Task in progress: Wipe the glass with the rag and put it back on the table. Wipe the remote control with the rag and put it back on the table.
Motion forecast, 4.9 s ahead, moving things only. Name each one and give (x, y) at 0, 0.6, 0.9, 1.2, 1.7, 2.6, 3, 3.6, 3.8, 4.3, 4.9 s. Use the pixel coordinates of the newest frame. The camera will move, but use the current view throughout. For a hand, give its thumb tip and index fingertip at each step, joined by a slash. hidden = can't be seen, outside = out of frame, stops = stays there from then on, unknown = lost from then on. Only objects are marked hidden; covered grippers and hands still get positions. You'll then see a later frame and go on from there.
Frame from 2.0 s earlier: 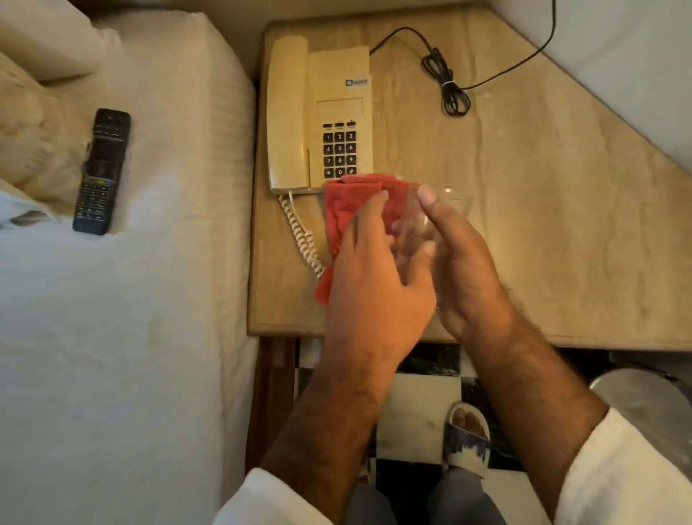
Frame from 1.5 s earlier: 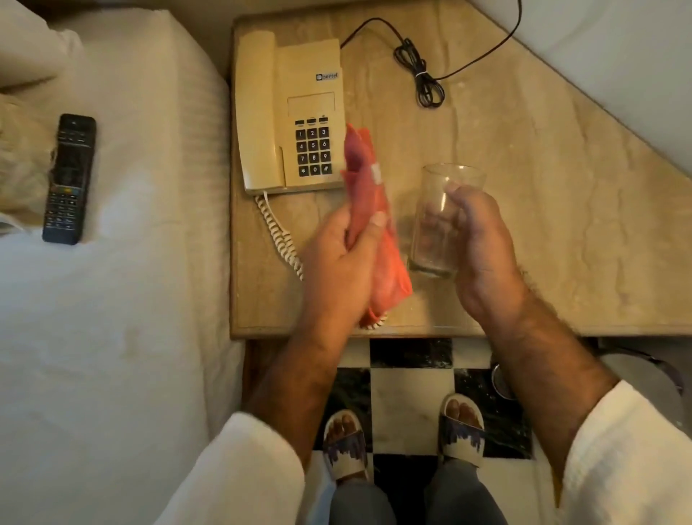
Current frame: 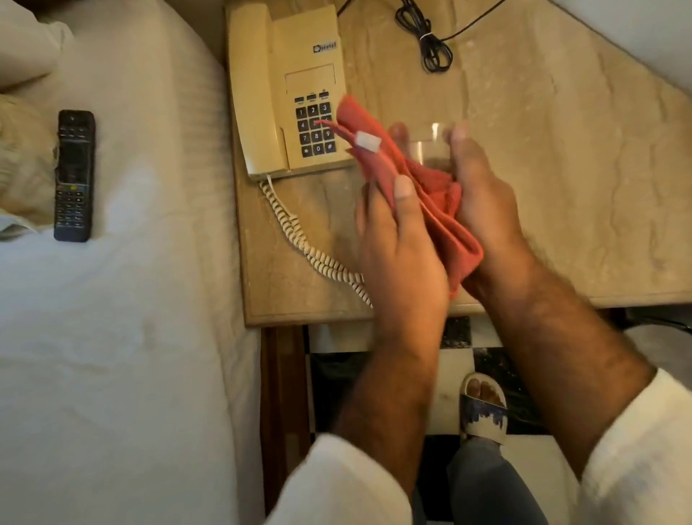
clear drinking glass: (430, 168) (415, 140) (390, 93) (384, 96) stops
red rag: (416, 195) (427, 312) (311, 238) (344, 219) (346, 215) (333, 234) (333, 234) (357, 217) (426, 160) (424, 172) (423, 212)
black remote control: (75, 175) (75, 175) (75, 175) (75, 175) (75, 175) (131, 185) (438, 230) (460, 213) (428, 247) (421, 273) (415, 264)
left hand: (404, 175)/(401, 155) (398, 287)/(400, 252) (265, 210)/(262, 182) (370, 233)/(351, 191) (374, 246)/(348, 201) (161, 215)/(137, 212) (443, 284)/(415, 237) (351, 211)/(342, 162) (424, 183)/(400, 141) (416, 197)/(410, 161) (421, 202)/(415, 184)
right hand: (453, 127)/(415, 149) (388, 107)/(416, 101) (365, 120)/(405, 60) (361, 129)/(397, 66) (399, 218)/(437, 166) (421, 223)/(434, 189) (461, 177)/(412, 178) (476, 181)/(435, 184) (417, 198)/(377, 201) (419, 231)/(387, 225) (436, 214)/(402, 204)

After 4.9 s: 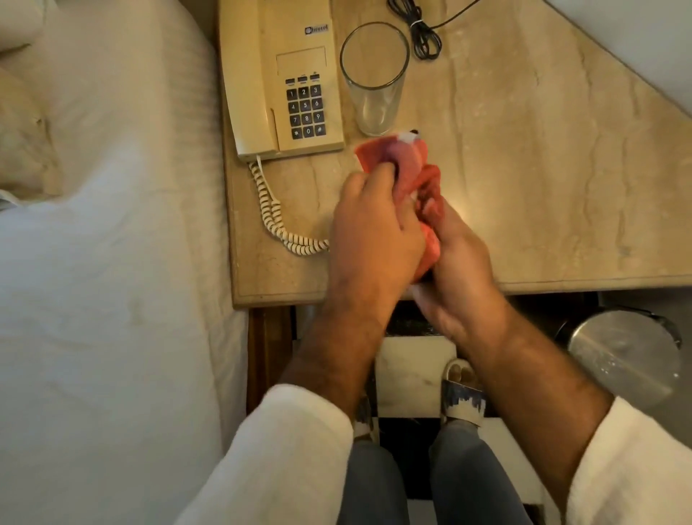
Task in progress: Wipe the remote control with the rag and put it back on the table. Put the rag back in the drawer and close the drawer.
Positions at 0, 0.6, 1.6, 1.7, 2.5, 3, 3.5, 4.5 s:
red rag: (409, 195) (387, 233) (318, 179) (323, 181) (312, 197) (312, 197) (312, 197) (378, 325)
black remote control: (400, 246) (396, 238) (401, 191) stops
wooden drawer: hidden hidden hidden hidden hidden (379, 320) (380, 337) (380, 337)
left hand: (407, 185)/(402, 168) (380, 216)/(376, 204) (324, 188)/(309, 157) (331, 195)/(318, 163) (403, 289)/(390, 282) (397, 332)/(399, 346) (358, 316)/(368, 323) (362, 322)/(359, 315)
right hand: (421, 197)/(390, 187) (406, 216)/(375, 213) (411, 184)/(416, 190) (410, 185)/(419, 187) (450, 200)/(476, 152) stops

